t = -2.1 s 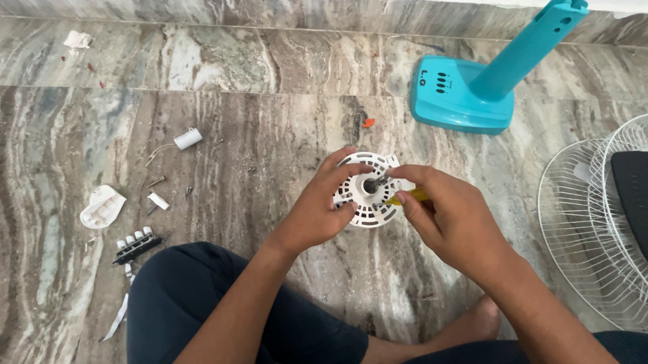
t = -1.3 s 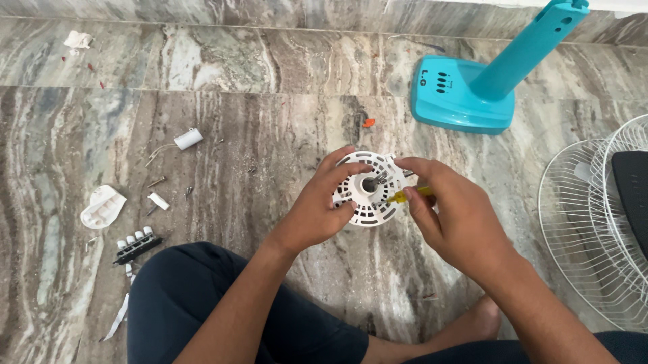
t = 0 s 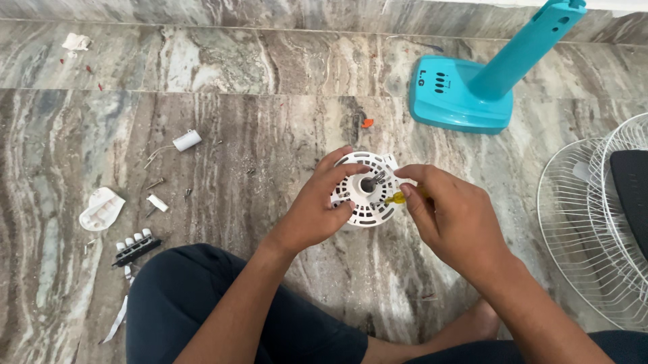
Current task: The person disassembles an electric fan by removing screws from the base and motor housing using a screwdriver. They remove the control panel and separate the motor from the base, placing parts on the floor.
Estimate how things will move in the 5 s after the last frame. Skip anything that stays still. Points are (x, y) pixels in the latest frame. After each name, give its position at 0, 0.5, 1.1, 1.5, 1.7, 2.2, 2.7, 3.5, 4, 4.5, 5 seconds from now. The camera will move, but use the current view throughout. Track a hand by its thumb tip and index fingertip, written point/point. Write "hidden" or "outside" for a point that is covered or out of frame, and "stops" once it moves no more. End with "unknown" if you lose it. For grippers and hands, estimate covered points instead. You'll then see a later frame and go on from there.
right hand: (403, 193)/(403, 174) (398, 209)/(390, 178) (399, 204)/(394, 171) (408, 191)/(406, 164) (409, 192)/(410, 155) (408, 191)/(406, 168) (416, 197)/(406, 158) (418, 209)/(403, 169) (410, 196)/(413, 171) (404, 205)/(404, 168) (405, 194)/(413, 165)

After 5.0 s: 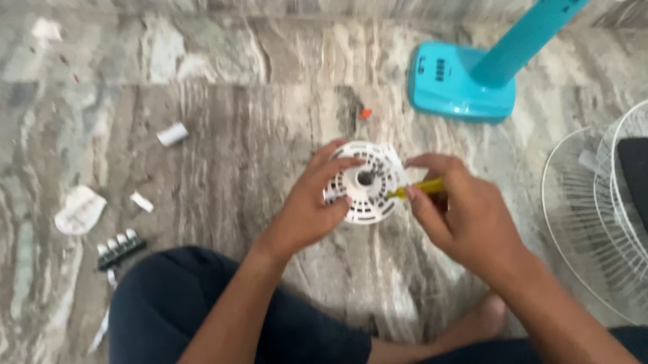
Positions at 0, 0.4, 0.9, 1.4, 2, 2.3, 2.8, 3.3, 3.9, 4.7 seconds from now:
left hand: (346, 199)/(364, 162) (349, 196)/(363, 159) (349, 197)/(362, 162) (350, 199)/(362, 165) (351, 201)/(363, 167) (354, 199)/(362, 169) (356, 199)/(358, 191) (370, 201)/(358, 192) (353, 194)/(360, 188) (334, 188)/(365, 182)
right hand: (410, 191)/(418, 160) (410, 202)/(405, 171) (402, 206)/(406, 182) (409, 207)/(409, 171) (407, 203)/(415, 173) (412, 197)/(414, 168) (414, 194)/(422, 170) (412, 198)/(423, 163) (420, 203)/(426, 163) (406, 202)/(424, 161)

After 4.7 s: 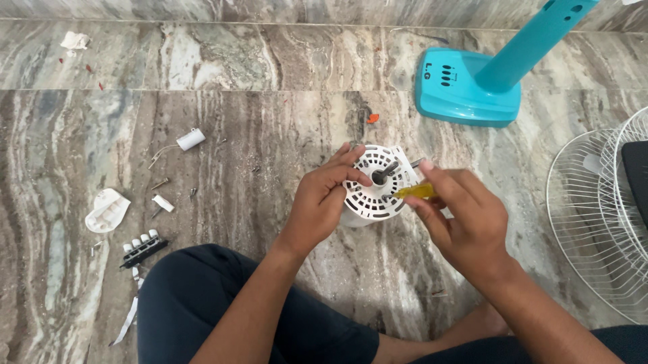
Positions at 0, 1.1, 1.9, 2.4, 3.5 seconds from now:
left hand: (340, 188)/(369, 183) (347, 189)/(364, 163) (366, 198)/(373, 165) (367, 197)/(365, 183) (374, 202)/(381, 194)
right hand: (408, 201)/(424, 162) (421, 189)/(426, 159) (418, 191)/(424, 169) (426, 189)/(433, 172) (436, 183)/(441, 166)

